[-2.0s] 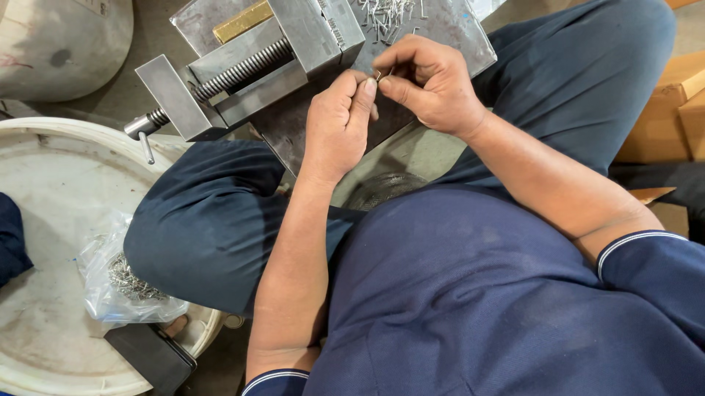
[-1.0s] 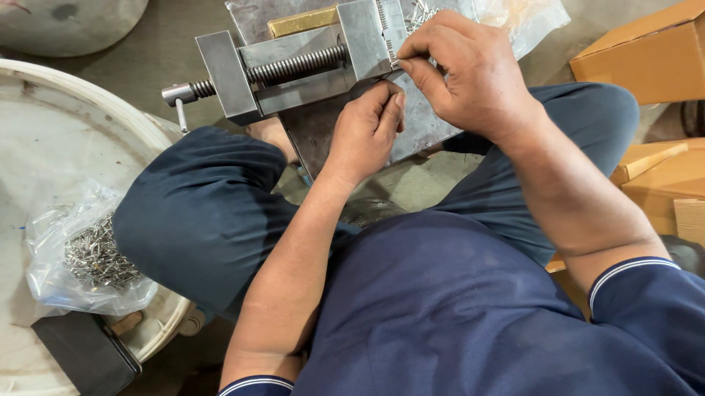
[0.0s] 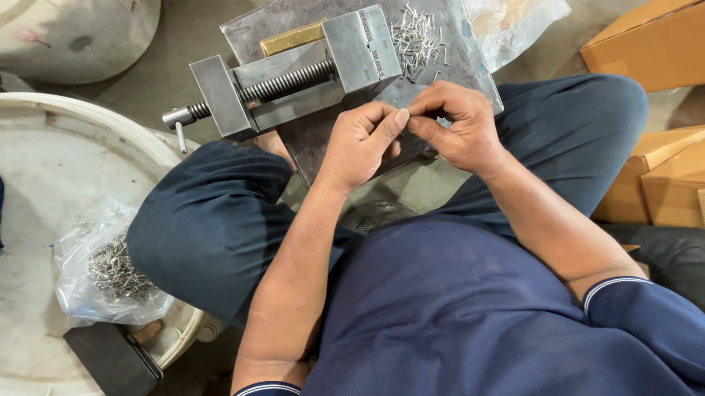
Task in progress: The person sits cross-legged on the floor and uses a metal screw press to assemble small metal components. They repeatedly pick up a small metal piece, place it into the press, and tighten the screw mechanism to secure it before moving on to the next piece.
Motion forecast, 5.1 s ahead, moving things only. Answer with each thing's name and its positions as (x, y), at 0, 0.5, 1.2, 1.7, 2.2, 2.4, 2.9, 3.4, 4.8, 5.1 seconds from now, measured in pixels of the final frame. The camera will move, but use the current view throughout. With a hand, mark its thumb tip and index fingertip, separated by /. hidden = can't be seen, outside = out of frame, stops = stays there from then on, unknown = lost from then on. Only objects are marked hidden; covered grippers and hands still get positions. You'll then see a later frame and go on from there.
small metal pin: (408, 113) (408, 109) (386, 73) (382, 75) (377, 73) (377, 73) (377, 73) hidden hidden hidden
small metal pin: hidden hidden hidden hidden hidden (437, 77) (437, 70) (412, 105) (382, 77) (382, 77)
left hand: (404, 112)/(406, 131) (399, 109)/(401, 129) (402, 111)/(405, 112) (402, 115)/(404, 114) (396, 112)/(397, 107) (399, 112)/(400, 108) (400, 112)/(400, 109) (414, 117)/(414, 110) (411, 119)/(403, 96) (408, 120)/(402, 98)
right hand: (410, 122)/(414, 115) (412, 112)/(415, 105) (397, 70)/(399, 66) (394, 74)/(396, 70) (431, 59)/(432, 51) (449, 74)/(453, 67) (439, 77)/(448, 69) (420, 97)/(430, 96) (439, 60)/(442, 51) (431, 89)/(432, 81)

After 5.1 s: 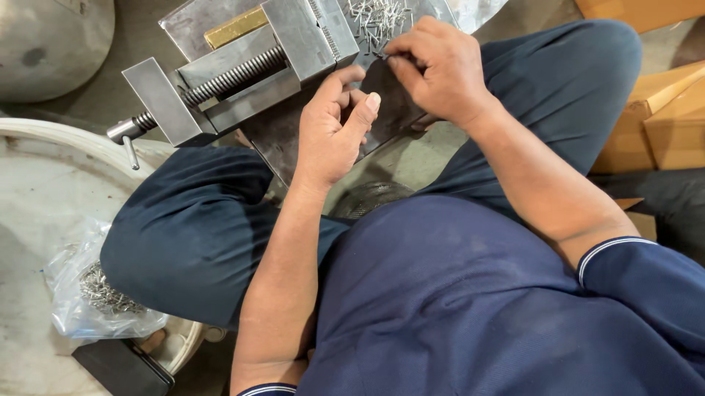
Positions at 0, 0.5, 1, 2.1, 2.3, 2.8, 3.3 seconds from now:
small metal pin: (381, 56) (385, 57) (378, 86) (349, 60) stops
left hand: (376, 98)/(368, 75) (377, 99)/(370, 78) (374, 94)/(380, 101) (376, 94)/(375, 76) stops
right hand: (399, 61)/(399, 52) (389, 59)/(395, 53) (390, 74)/(391, 77) (357, 57)/(366, 49) (359, 59)/(362, 52) (351, 61)/(357, 54) (351, 66)/(359, 43)

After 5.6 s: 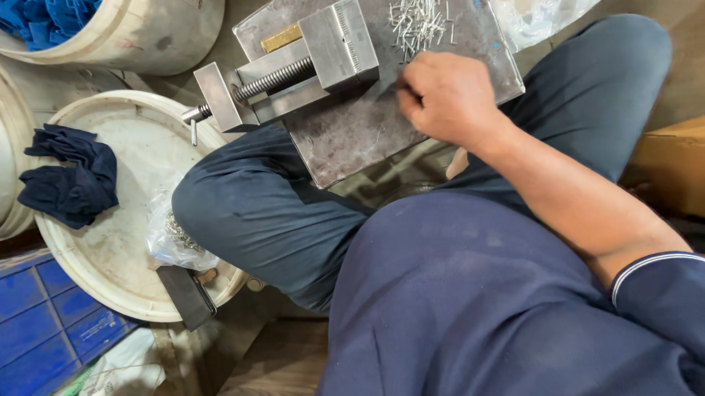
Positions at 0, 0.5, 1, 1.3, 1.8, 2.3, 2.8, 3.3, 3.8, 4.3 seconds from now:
right hand: (399, 89)/(407, 83) (412, 80)/(414, 78) (410, 88)/(418, 81) (412, 100)/(411, 69) (385, 116)/(363, 74) (384, 119)/(363, 72) (438, 90)/(433, 74) (432, 99)/(426, 81) (433, 96)/(431, 79) (418, 90)/(418, 82)

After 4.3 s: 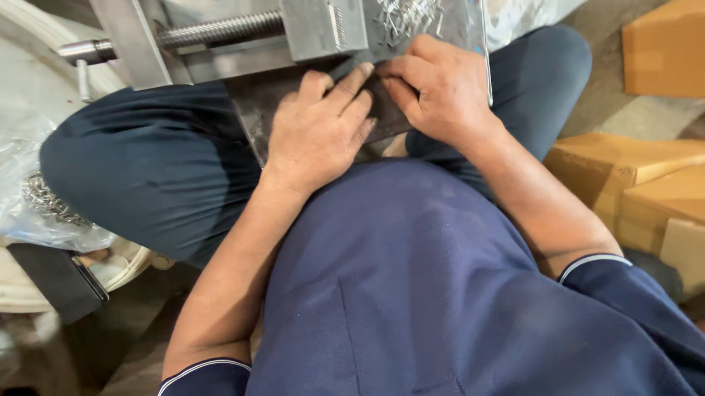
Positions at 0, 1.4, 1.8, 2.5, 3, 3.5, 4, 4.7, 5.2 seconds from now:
steel screw vise: (229, 29) (229, 29) (229, 29) (229, 29) (249, 10) (255, 9) (247, 19) (247, 18) (263, 3)
small metal pin: (377, 68) (349, 45) (351, 42) hidden hidden hidden hidden hidden hidden
left hand: (372, 122)/(366, 98) (369, 101)/(364, 52) (368, 99)/(363, 53) (128, 120)/(143, 105) (75, 40)/(133, 54) outside outside/(107, 2) outside/(61, 9) outside/(121, 1)
right hand: (386, 80)/(388, 72) (366, 38)/(366, 35) (362, 42)/(360, 18) (347, 62)/outside (341, 52)/outside (344, 46)/outside (340, 59)/outside (338, 60)/outside outside

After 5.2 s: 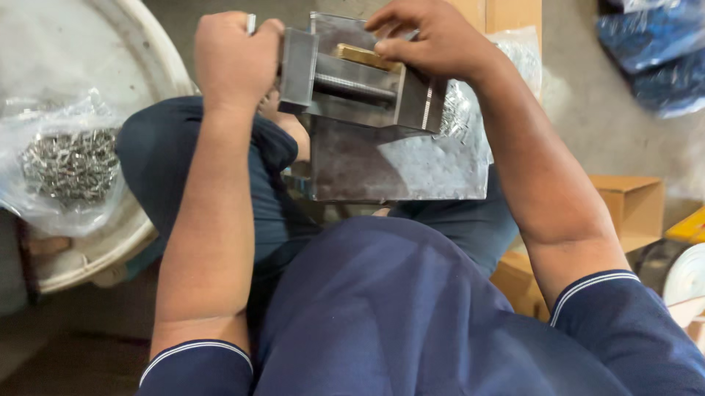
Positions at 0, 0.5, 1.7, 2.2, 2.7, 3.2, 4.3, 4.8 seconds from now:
brass bar: (368, 57) (367, 55) (474, 87) (469, 71) (460, 66) hidden hidden hidden
left hand: (276, 19)/(257, 48) (284, 20)/(269, 32) (401, 145)/(412, 54) (390, 134)/(400, 79) (386, 139)/(399, 80) (387, 133)/(400, 79) (388, 136)/(401, 78) (388, 130)/(404, 81)
right hand: (382, 48)/(374, 23) (373, 62)/(340, 38) (532, 32)/(495, 56) (475, 35)/(456, 67) (468, 24)/(451, 62) (466, 45)/(449, 83) (483, 77)/(452, 112) (482, 102)/(455, 131)

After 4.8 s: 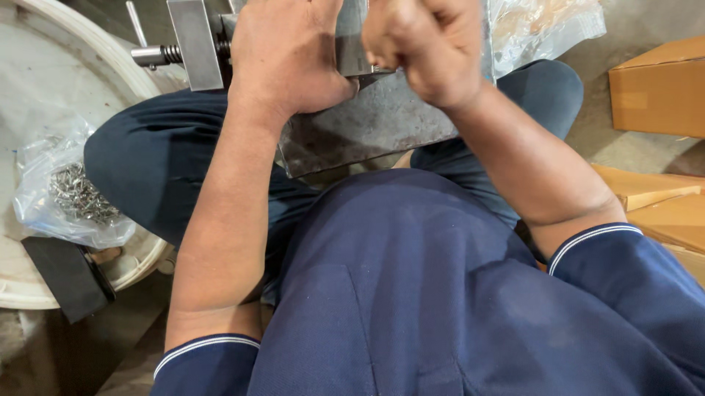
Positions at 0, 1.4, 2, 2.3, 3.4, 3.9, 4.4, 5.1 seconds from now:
brass bar: hidden hidden (416, 9) (386, 5) outside stops
left hand: (345, 74)/(339, 7) (348, 86)/(333, 7) (351, 72)/outside (350, 66)/outside outside outside (129, 29)/(148, 28) (119, 43)/(113, 33)
right hand: (403, 14)/(399, 60) outside outside/(391, 27) outside (310, 67)/outside (310, 65)/outside (324, 105)/outside (394, 133)/(401, 100)

